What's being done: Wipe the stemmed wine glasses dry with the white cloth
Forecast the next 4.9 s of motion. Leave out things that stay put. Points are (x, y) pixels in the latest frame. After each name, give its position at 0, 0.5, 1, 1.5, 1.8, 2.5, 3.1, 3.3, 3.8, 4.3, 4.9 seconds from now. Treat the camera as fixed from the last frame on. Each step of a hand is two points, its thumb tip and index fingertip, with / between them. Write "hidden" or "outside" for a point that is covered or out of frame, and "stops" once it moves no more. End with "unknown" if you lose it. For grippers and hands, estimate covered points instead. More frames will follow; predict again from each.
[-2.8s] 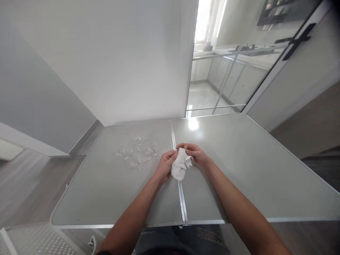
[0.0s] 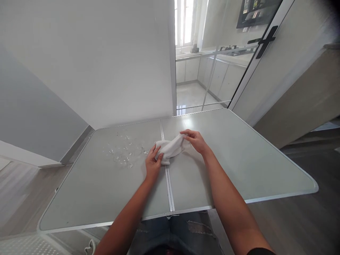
white cloth: (170, 149) (184, 145) (194, 132) (172, 141) (168, 143) (172, 146) (173, 146) (174, 148) (173, 148) (169, 148) (169, 147)
clear stemmed wine glass: (143, 148) (143, 148) (143, 148) (143, 149) (163, 146) (170, 150) (171, 152) (172, 151) (171, 152) (169, 151) (169, 150)
left hand: (163, 154)/(161, 148) (161, 156)/(159, 155) (145, 150)/(135, 144) (148, 148)/(140, 145) (165, 152)/(160, 143) (167, 153)/(170, 157) (168, 153)/(170, 160) (169, 154)/(171, 158) (168, 153)/(171, 159) (170, 155)/(168, 152) (168, 155)/(165, 147)
right hand: (184, 138)/(181, 136) (192, 135)/(194, 136) (201, 129)/(201, 128) (177, 136)/(177, 140) (171, 145)/(172, 146) (176, 138)/(169, 136) (175, 138)/(169, 136) (175, 138)/(168, 141) (174, 138)/(168, 138) stops

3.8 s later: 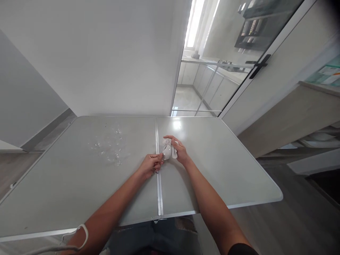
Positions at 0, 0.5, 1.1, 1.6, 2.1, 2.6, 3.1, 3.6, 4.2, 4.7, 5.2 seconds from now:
white cloth: (169, 149) (166, 149) (166, 148) (168, 149) (167, 146) (174, 139) (159, 145) (164, 146) (156, 146) (165, 141) (165, 145)
clear stemmed wine glass: (166, 153) (163, 152) (163, 150) (165, 152) (164, 149) (161, 144) (162, 148) (167, 152) (163, 145) (166, 147) (159, 144)
left hand: (163, 154)/(165, 160) (164, 156)/(162, 152) (162, 156)/(159, 147) (164, 154)/(165, 160) (162, 156)/(160, 147) (160, 150)/(162, 148) (164, 155)/(163, 161) (165, 155)/(164, 161) (164, 153)/(161, 160) (165, 153)/(166, 159) (155, 147)/(158, 151)
right hand: (172, 139)/(165, 138) (171, 139)/(164, 137) (172, 138)/(166, 137) (172, 138)/(165, 137) (172, 136)/(165, 136) (183, 133)/(175, 133) (168, 147)/(166, 147) (170, 146)/(167, 144) (159, 149)/(161, 149) (178, 136)/(165, 138) (181, 136)/(160, 138)

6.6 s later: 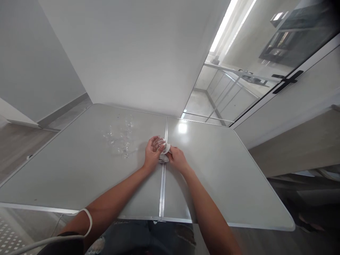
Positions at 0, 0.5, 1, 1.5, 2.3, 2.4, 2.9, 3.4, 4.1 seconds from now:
white cloth: (165, 153) (165, 159) (164, 161) (186, 140) (175, 151) (176, 153) (177, 152) (186, 139) (176, 147)
clear stemmed wine glass: (159, 145) (160, 144) (162, 144) (167, 142) (172, 154) (173, 156) (172, 153) (171, 145) (173, 158)
left hand: (162, 145)/(158, 138) (161, 143)/(158, 137) (166, 148)/(165, 142) (167, 149)/(165, 141) (172, 161)/(171, 159) (173, 161)/(171, 165) (170, 160)/(171, 149) (168, 153)/(169, 144) (172, 162)/(171, 157)
right hand: (164, 154)/(165, 154) (165, 154)/(165, 154) (165, 153)/(166, 155) (191, 141)/(188, 141) (180, 147)/(174, 139) (181, 149)/(174, 142) (183, 144)/(178, 137) (195, 139)/(190, 137) (179, 142)/(179, 150)

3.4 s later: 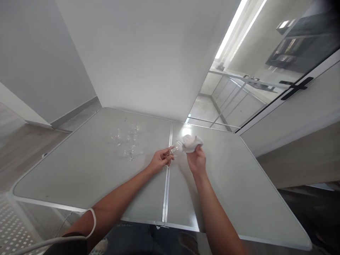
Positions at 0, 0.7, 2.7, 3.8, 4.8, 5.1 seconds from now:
white cloth: (191, 143) (181, 151) (203, 148) (175, 150) (178, 154) (183, 147)
clear stemmed wine glass: (176, 149) (178, 162) (201, 154) (200, 140) stops
clear stemmed wine glass: (131, 152) (131, 152) (131, 152) (157, 146) (159, 142) (171, 148)
left hand: (173, 156)/(174, 148) (176, 165)/(176, 161) (137, 157)/(122, 149) (168, 147)/(165, 147) (165, 145)/(160, 139) (168, 151)/(166, 140)
right hand: (200, 144)/(195, 141) (184, 146)/(183, 154) (201, 149)/(204, 145) (184, 147)/(185, 144) (187, 149)/(187, 152) (190, 145)/(190, 146)

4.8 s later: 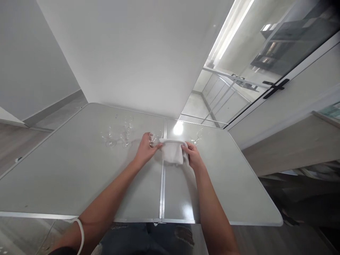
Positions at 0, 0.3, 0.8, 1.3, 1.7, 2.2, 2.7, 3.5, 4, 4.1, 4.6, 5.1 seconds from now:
white cloth: (173, 152) (178, 145) (173, 151) (174, 154) (176, 152) (175, 153) (178, 153) (177, 152) (180, 150) stops
clear stemmed wine glass: (154, 140) (166, 145) (169, 152) (169, 155) (172, 153) (171, 153) (173, 155) (173, 153) stops
left hand: (160, 143)/(155, 136) (163, 149)/(161, 137) (166, 158)/(168, 148) (169, 156)/(168, 161) (172, 160)/(171, 154) (172, 159)/(170, 154) (172, 154)/(171, 162) (174, 159)/(171, 156) (173, 153)/(173, 159) (173, 162)/(172, 153) (172, 160)/(169, 162) (173, 158)/(170, 164)
right hand: (182, 146)/(182, 149) (185, 142)/(185, 144) (175, 155)/(174, 144) (178, 153)/(174, 145) (180, 146)/(177, 140) (180, 146)/(175, 142) (182, 146)/(177, 143) (182, 144)/(178, 141) stops

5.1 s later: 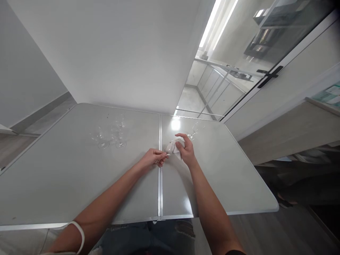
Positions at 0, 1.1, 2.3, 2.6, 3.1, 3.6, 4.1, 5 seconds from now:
white cloth: (175, 147) (164, 140) (174, 146) (168, 151) (183, 140) (162, 141) (157, 147) (161, 159)
clear stemmed wine glass: (171, 149) (162, 139) (168, 147) (167, 151) (175, 148) (160, 142) (152, 134) (159, 145)
left hand: (168, 155)/(166, 161) (159, 145)/(158, 155) (168, 155)/(162, 160) (163, 160)/(161, 161) (169, 156)/(164, 163) (163, 148)/(163, 154) (150, 141)/(157, 142) (157, 143)/(159, 137)
right hand: (176, 143)/(175, 137) (174, 143)/(170, 136) (175, 145)/(172, 143) (165, 153)/(169, 148) (185, 135)/(182, 136) (164, 149)/(160, 138) (159, 153)/(155, 154) (163, 161)/(157, 150)

